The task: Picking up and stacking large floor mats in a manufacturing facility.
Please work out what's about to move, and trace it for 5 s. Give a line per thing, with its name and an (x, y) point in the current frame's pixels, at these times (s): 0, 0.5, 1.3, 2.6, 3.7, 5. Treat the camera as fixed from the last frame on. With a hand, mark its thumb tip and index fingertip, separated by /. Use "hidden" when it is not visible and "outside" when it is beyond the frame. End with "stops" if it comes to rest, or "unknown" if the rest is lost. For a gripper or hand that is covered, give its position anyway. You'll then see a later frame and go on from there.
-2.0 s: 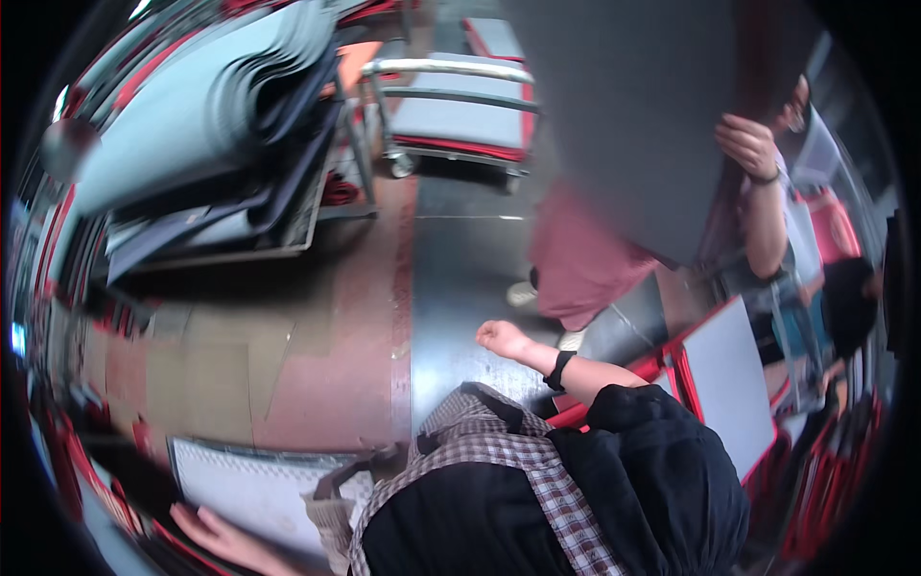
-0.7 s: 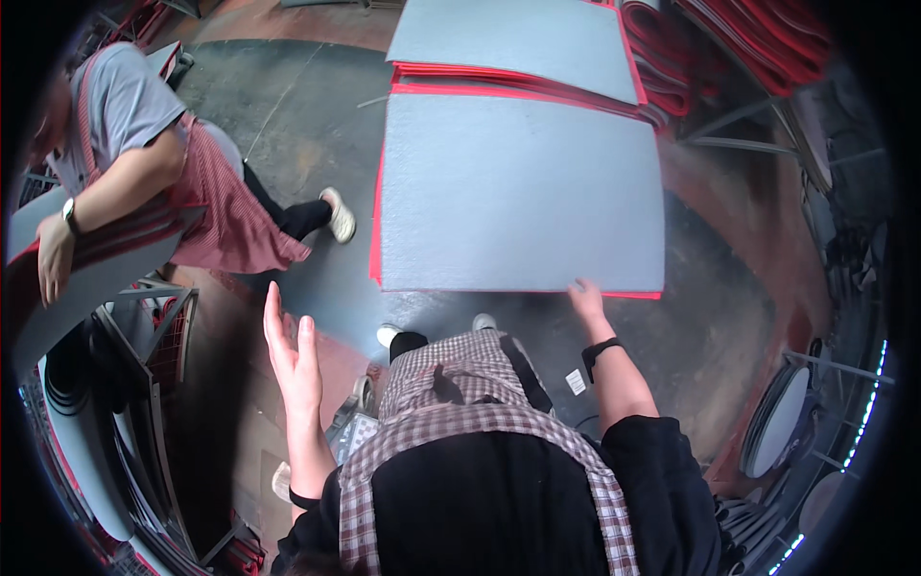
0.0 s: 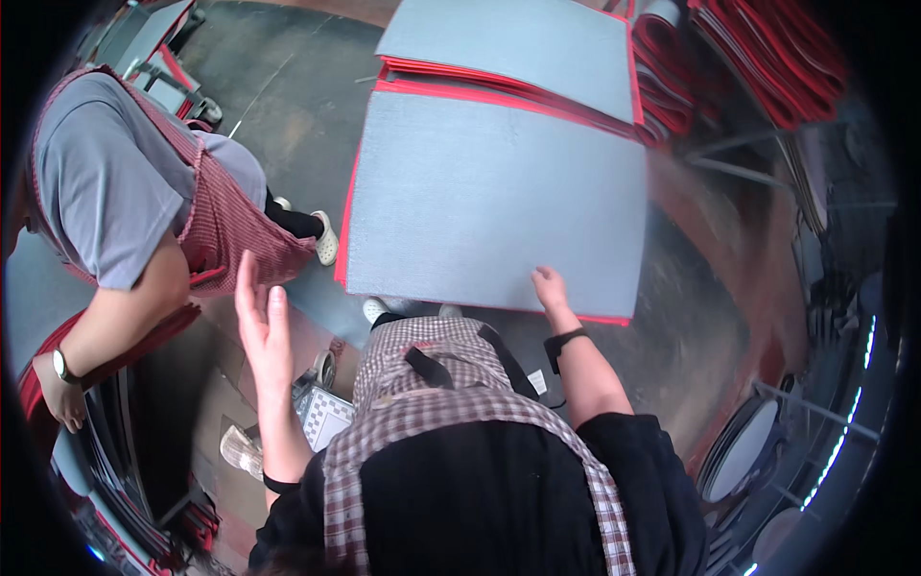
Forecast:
left hand: (276, 288)/(248, 254) (369, 278)/(346, 245) (483, 242)/(444, 209) (583, 537)/(566, 555) outside (447, 550)/(443, 548)
right hand: (533, 272)/(538, 267) (541, 275)/(547, 269) (610, 249)/(610, 247) (478, 299)/(473, 296) (533, 308)/(526, 310) (376, 340)/(378, 343)

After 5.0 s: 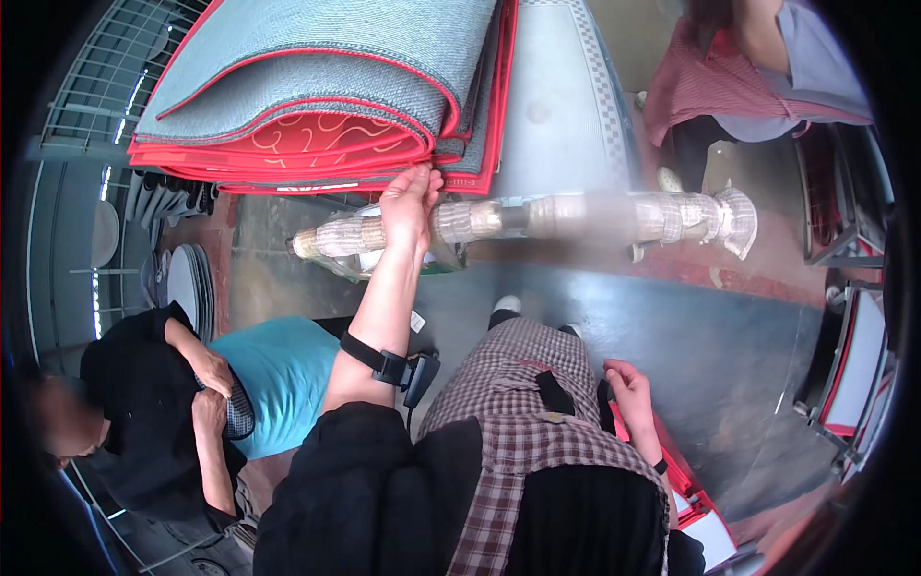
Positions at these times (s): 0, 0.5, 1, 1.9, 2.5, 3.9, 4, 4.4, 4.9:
left hand: (422, 169)/(427, 166) (431, 176)/(430, 167) (414, 181)/(414, 173) (441, 201)/(419, 176) (563, 294)/(543, 273) (786, 290)/(791, 274) (804, 300)/(810, 287) (852, 323)/(856, 318) (884, 345)/(884, 346)
right hand: (610, 371)/(607, 362) (613, 375)/(608, 367) (623, 375)/(619, 367) (666, 354)/(661, 348) (743, 322)/(739, 316) (692, 431)/(685, 433) (688, 432)/(682, 432) (720, 435)/(714, 433) (735, 443)/(730, 439)

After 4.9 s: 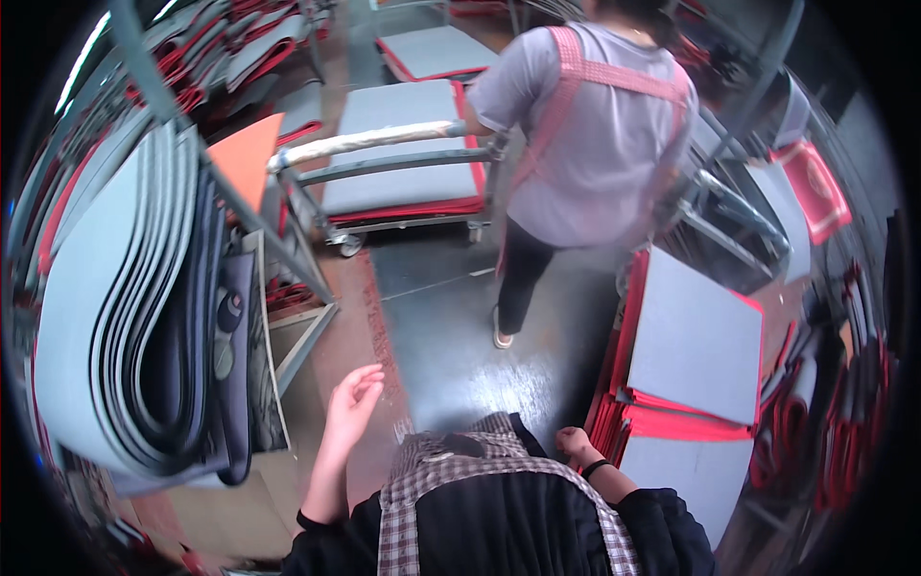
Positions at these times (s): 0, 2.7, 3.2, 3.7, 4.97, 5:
stack of red floor mats with gray backing: (436, 52) (436, 52) (436, 52) (436, 52) (435, 13) (432, 23)
left hand: (377, 387)/(376, 369) (543, 29)/(540, 30) (496, 13)/(492, 15) (487, 25)/(486, 28) outside outside
right hand: (557, 433)/(555, 439) (578, 64)/(581, 68) (508, 22)/(507, 25) (464, 35)/(467, 40) outside outside

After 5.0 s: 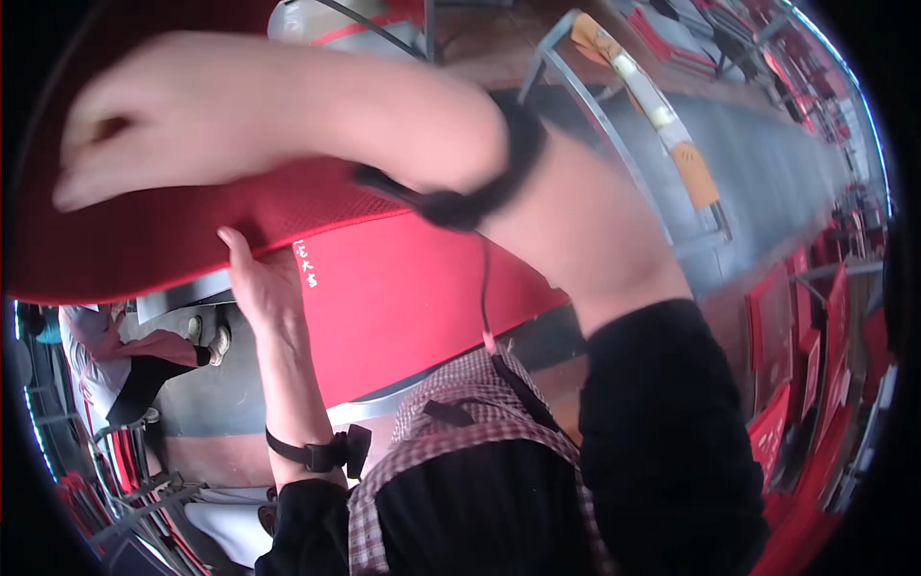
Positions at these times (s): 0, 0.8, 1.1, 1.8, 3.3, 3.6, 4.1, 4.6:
stack of red floor mats with gray backing: (309, 216) (396, 245) (409, 247) (422, 254) (420, 264) (438, 262) (423, 239) (405, 249)
left hand: (226, 225)/(252, 195) (424, 316)/(422, 313) (425, 321)/(429, 318) (394, 353)/(392, 348) (393, 396)/(392, 394) (404, 392)/(403, 404) (560, 296)/(531, 258) (513, 243)/(510, 248)
right hand: (84, 220)/(96, 166) (436, 271)/(455, 208) (474, 245)/(485, 219) (533, 208)/(531, 208) (595, 259)/(612, 248) (578, 243)/(598, 236) (539, 220)/(543, 226) (511, 260)/(520, 250)

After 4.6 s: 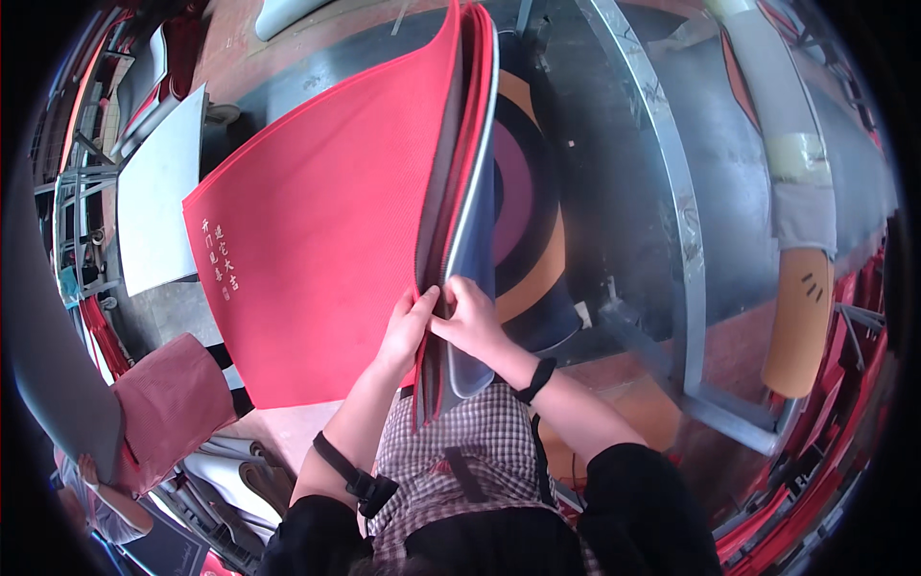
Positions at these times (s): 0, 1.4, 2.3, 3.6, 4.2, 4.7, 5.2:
stack of red floor mats with gray backing: (353, 230) (291, 262) (288, 279) (364, 276) (419, 311) hidden hidden
left hand: (435, 290)/(439, 286) (326, 369)/(319, 347) (316, 410)/(312, 419) (286, 407)/(283, 394) (283, 527)/(288, 540) outside (814, 517)/(818, 500)
right hand: (429, 315)/(447, 299) (502, 298)/(522, 264) (346, 324)/(368, 289) (484, 249)/(503, 217) (707, 436)/(738, 323) unknown

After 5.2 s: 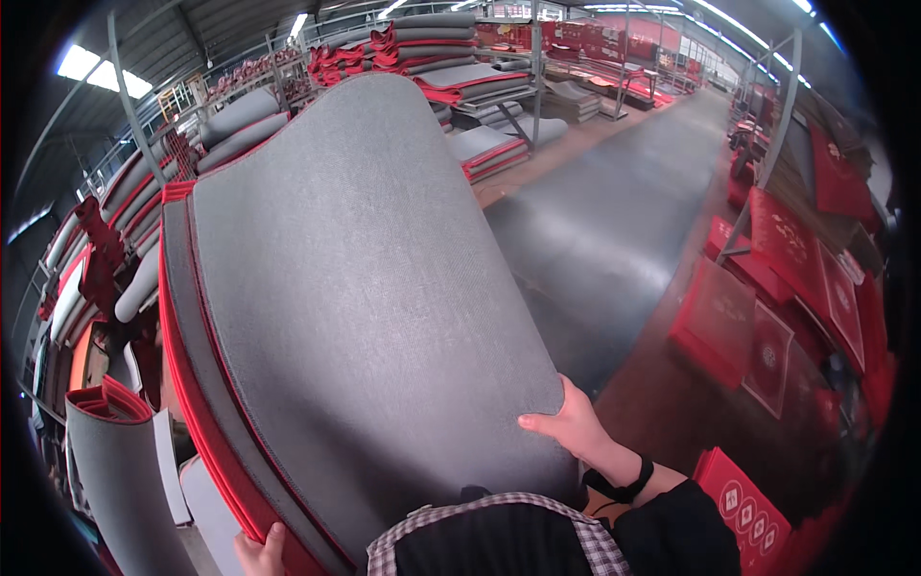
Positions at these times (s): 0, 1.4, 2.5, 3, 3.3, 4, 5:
stack of red floor mats with gray backing: (367, 317) (483, 107) (462, 87) (462, 86) (469, 89) (479, 83) hidden
left hand: (283, 531)/(263, 514) (436, 134)/(428, 139) (426, 91)/(421, 86) (427, 86)/(421, 80) (425, 99)/(421, 96) (453, 138)/(453, 142) (445, 185)/(452, 196)
right hand: (524, 418)/(537, 381) (535, 137)/(539, 136) (486, 90)/(488, 95) (484, 80)/(486, 87) (477, 82)/(487, 91) (434, 153)/(435, 159) (356, 228)/(355, 239)

